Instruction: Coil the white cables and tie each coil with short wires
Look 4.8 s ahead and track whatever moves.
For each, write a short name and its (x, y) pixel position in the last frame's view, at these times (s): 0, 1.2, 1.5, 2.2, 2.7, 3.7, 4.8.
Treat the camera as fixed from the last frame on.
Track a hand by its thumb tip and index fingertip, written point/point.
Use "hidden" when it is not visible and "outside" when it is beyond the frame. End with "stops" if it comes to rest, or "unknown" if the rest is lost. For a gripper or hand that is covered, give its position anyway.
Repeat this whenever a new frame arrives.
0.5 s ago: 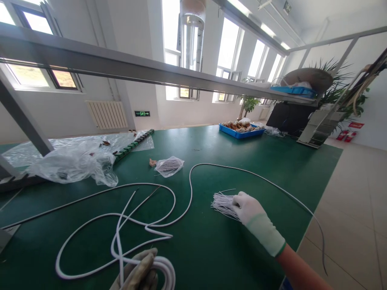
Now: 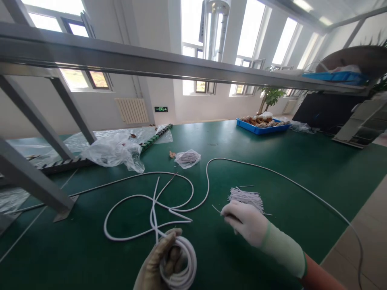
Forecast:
white cable: (179, 262) (184, 262) (184, 263) (187, 263) (186, 264) (188, 263) (190, 278)
short white tie wire: (219, 211) (188, 234) (195, 223) (195, 226) (191, 226) hidden hidden
left hand: (174, 243)/(173, 235) (174, 244)/(176, 235) (180, 237)/(182, 236) (181, 239)/(185, 237) (181, 234)/(185, 234) (200, 243)/(191, 238) (192, 249)/(198, 249)
right hand: (225, 220)/(220, 220) (184, 265)/(181, 230) (190, 245)/(180, 230) (194, 245)/(185, 231) (198, 240)/(188, 232) (195, 231)/(191, 242) (197, 252)/(195, 252)

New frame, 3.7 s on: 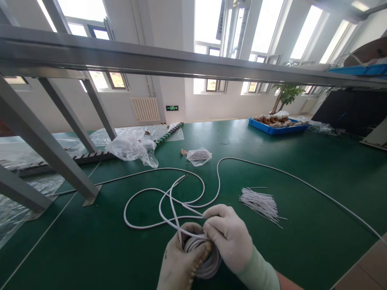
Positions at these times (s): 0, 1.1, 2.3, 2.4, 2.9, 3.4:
white cable: (203, 255) (205, 268) (201, 267) (202, 262) (200, 269) (201, 258)
left hand: (214, 238)/(205, 232) (208, 241)/(213, 243) (195, 222)/(202, 237) (198, 223)/(202, 238) (196, 223)/(200, 237) (196, 225)/(199, 238)
right hand: (208, 226)/(205, 236) (211, 246)/(209, 246) (208, 247)/(216, 254) (209, 245)/(218, 259) (209, 259)/(209, 240) (207, 243)/(215, 256)

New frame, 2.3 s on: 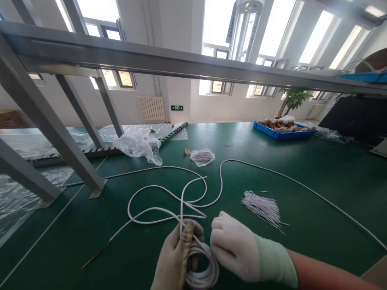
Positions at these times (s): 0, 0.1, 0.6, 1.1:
white cable: (201, 264) (203, 260) (201, 266) (202, 256)
right hand: (209, 245)/(216, 253) (209, 244)/(219, 258) (210, 257)/(210, 239) (207, 242)/(215, 255)

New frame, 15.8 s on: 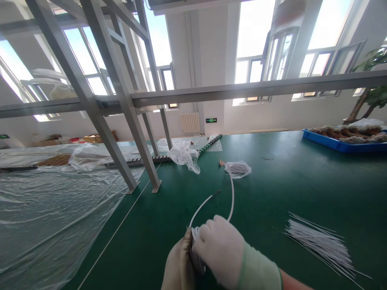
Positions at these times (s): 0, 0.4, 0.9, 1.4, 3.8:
white cable: (197, 250) (194, 240) (214, 242) (235, 243) (232, 244)
left hand: (195, 229)/(199, 236) (183, 222)/(190, 224) unknown
right hand: (197, 246)/(201, 245) (206, 250)/(209, 256) (220, 252)/(220, 254) (231, 221)/(229, 226) (230, 226)/(228, 231)

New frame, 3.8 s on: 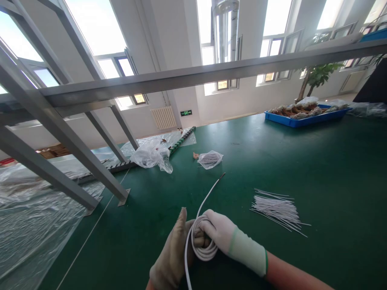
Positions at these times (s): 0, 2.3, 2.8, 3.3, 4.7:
white cable: (204, 238) hidden (194, 237) (194, 238) (198, 240)
right hand: (201, 222)/(201, 226) (273, 220)/(269, 217) (268, 216)/(266, 217) unknown

